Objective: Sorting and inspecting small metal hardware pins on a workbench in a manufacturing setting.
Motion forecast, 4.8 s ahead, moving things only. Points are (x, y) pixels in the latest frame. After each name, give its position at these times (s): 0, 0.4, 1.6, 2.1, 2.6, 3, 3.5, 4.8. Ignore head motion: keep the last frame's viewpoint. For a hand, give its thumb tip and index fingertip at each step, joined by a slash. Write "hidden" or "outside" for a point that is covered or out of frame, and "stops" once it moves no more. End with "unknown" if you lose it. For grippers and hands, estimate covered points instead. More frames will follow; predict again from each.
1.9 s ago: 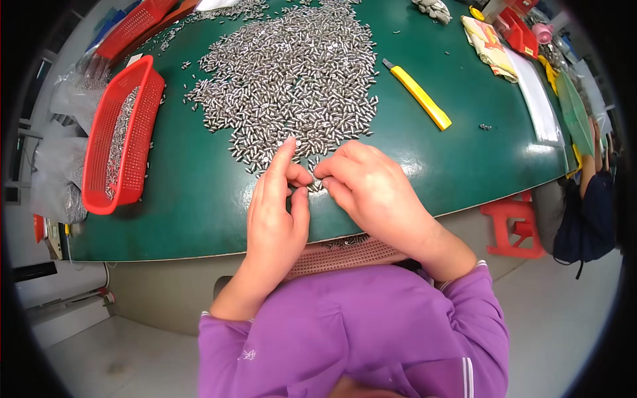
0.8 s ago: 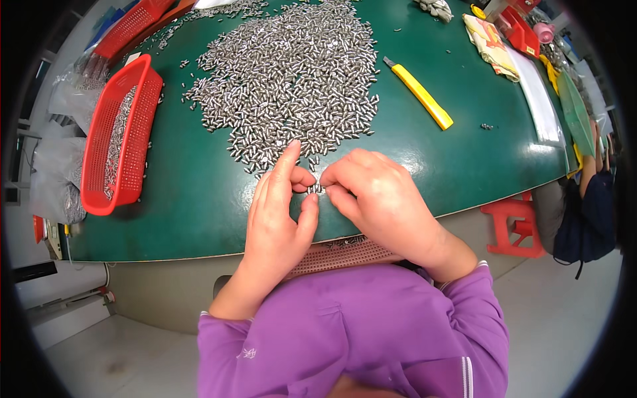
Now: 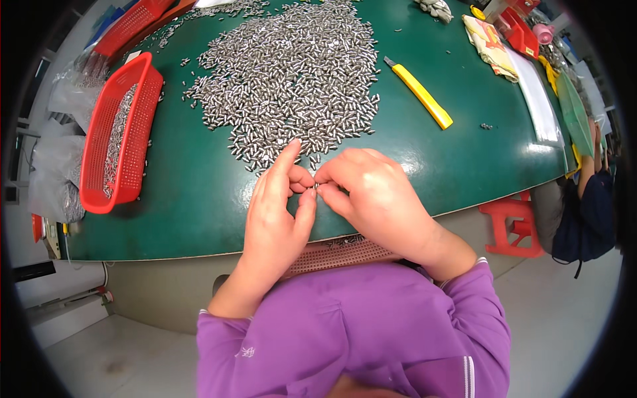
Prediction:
small bunch of metal pins: hidden hidden hidden (318, 157) (317, 168) (316, 176) stops
left hand: (306, 193)/(297, 140) (306, 197)/(300, 144) (288, 190)/(277, 134) (306, 179)/(296, 122) (307, 182)/(297, 125) (305, 183)/(299, 129) (302, 177)/(295, 123) (300, 180)/(295, 127)
right hand: (328, 189)/(326, 180) (328, 193)/(329, 184) (351, 254)/(341, 245) (340, 164)/(333, 152) (330, 174)/(325, 159) (331, 177)/(333, 169) stops

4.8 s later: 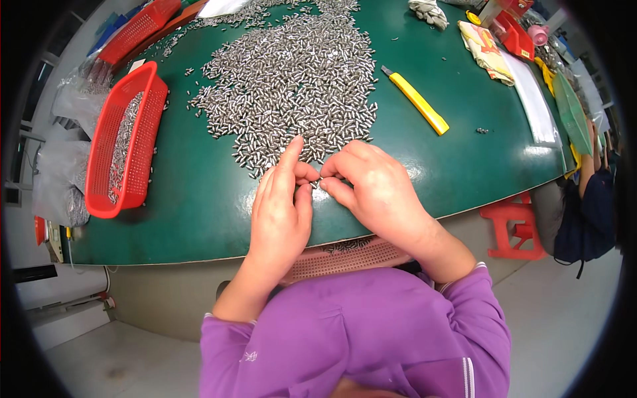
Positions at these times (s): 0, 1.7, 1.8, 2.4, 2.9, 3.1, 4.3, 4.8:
small bunch of metal pins: hidden hidden hidden hidden (316, 163) (315, 177) (320, 193) (320, 194)
left hand: (303, 186)/(297, 135) (309, 193)/(296, 139) (308, 194)/(297, 139) (287, 187)/(273, 135) (303, 184)/(296, 134) (307, 189)/(301, 137) (309, 197)/(312, 154) (312, 200)/(315, 157)
right hand: (330, 183)/(333, 175) (331, 191)/(333, 184) (331, 192)/(333, 184) (332, 223)/(328, 212) (339, 177)/(333, 152) (334, 185)/(325, 166) (336, 197)/(332, 187) (338, 199)/(336, 190)

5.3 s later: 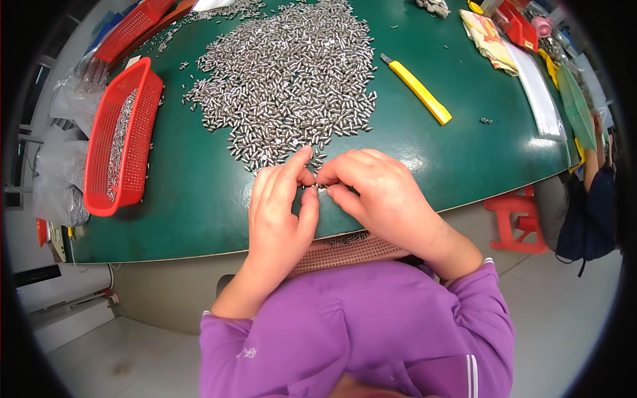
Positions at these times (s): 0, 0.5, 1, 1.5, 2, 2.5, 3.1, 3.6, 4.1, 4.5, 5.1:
left hand: (309, 191)/(309, 149) (308, 190)/(306, 146) (305, 192)/(299, 143) (305, 192)/(297, 143) (303, 191)/(290, 147) (302, 189)/(293, 147) (307, 192)/(297, 140) (309, 190)/(295, 138) (308, 193)/(300, 143) (309, 192)/(299, 144) (300, 197)/(294, 139)

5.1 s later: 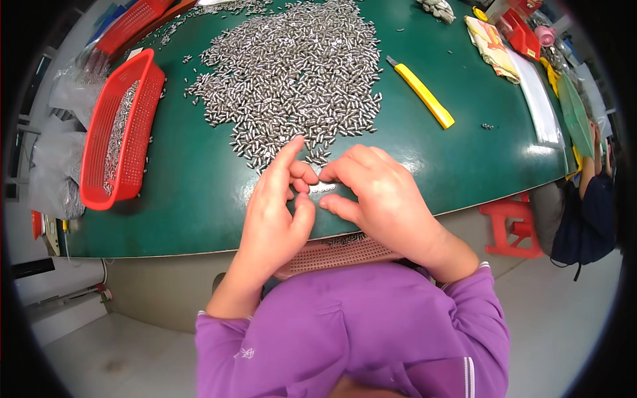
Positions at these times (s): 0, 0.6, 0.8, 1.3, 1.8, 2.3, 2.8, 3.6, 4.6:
yellow utility knife: (422, 93) (422, 93) (422, 93) (422, 93) (432, 101) (403, 226) (391, 233) (391, 235) (441, 142)
single metal pin: hidden hidden hidden (318, 187) (335, 196) (352, 205) (351, 205) (351, 206) (294, 187)
left hand: (301, 195)/(298, 137) (298, 192)/(297, 144) (318, 199)/(317, 175) (313, 193)/(309, 185) (346, 210)/(353, 203) (341, 210)/(342, 208) (342, 210)/(342, 213) (344, 210)/(342, 214) (289, 194)/(285, 196)
right hand: (330, 199)/(333, 183) (333, 201)/(328, 177) (381, 169)/(380, 144) (427, 142)/(433, 120) (441, 116)/(439, 95) (415, 248)/(411, 212) (408, 258)/(388, 227) (408, 256)/(389, 229) (449, 173)/(444, 138)

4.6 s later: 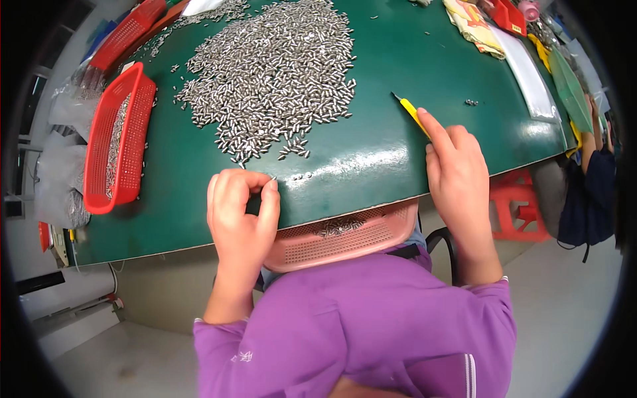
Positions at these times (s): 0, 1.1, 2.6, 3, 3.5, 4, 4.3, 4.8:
yellow utility knife: (420, 121) (406, 138) stops
small bunch of metal pins: (302, 177) (295, 177) (286, 180) (299, 195) hidden hidden hidden hidden
small bunch of metal pins: hidden hidden hidden hidden (295, 151) (296, 171) stops
left hand: (271, 186)/(266, 188) (282, 181)/(276, 172) (277, 186)/(274, 182) (289, 201)/(287, 196) (281, 175)/(271, 134) (288, 180)/(280, 131) (291, 184)/(285, 139) (292, 183)/(274, 131)
right hand: (432, 152)/(422, 116) (303, 186)/(293, 169) (295, 189)/(289, 173) (308, 204)/(303, 190) (320, 170)/(317, 154) (314, 174)/(314, 166) (314, 183)/(312, 173) (315, 180)/(311, 169)

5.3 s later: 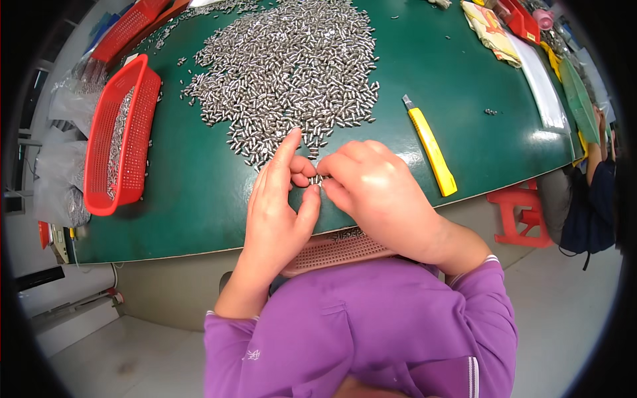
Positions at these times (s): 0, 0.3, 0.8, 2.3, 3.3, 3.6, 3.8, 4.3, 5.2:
left hand: (310, 188)/(295, 129) (310, 183)/(293, 129) (310, 188)/(304, 138) (301, 177)/(285, 125) (313, 188)/(310, 137) (316, 187)/(314, 139) (315, 186)/(307, 137) (307, 190)/(302, 140) (311, 188)/(301, 135)
right hand: (334, 187)/(328, 175) (332, 183)/(335, 178) (331, 187)/(332, 179) (356, 214)/(349, 197) (340, 184)/(339, 174) (340, 187)/(344, 179) (340, 190)/(346, 183) (336, 189)/(332, 177) (334, 190)/(331, 176)

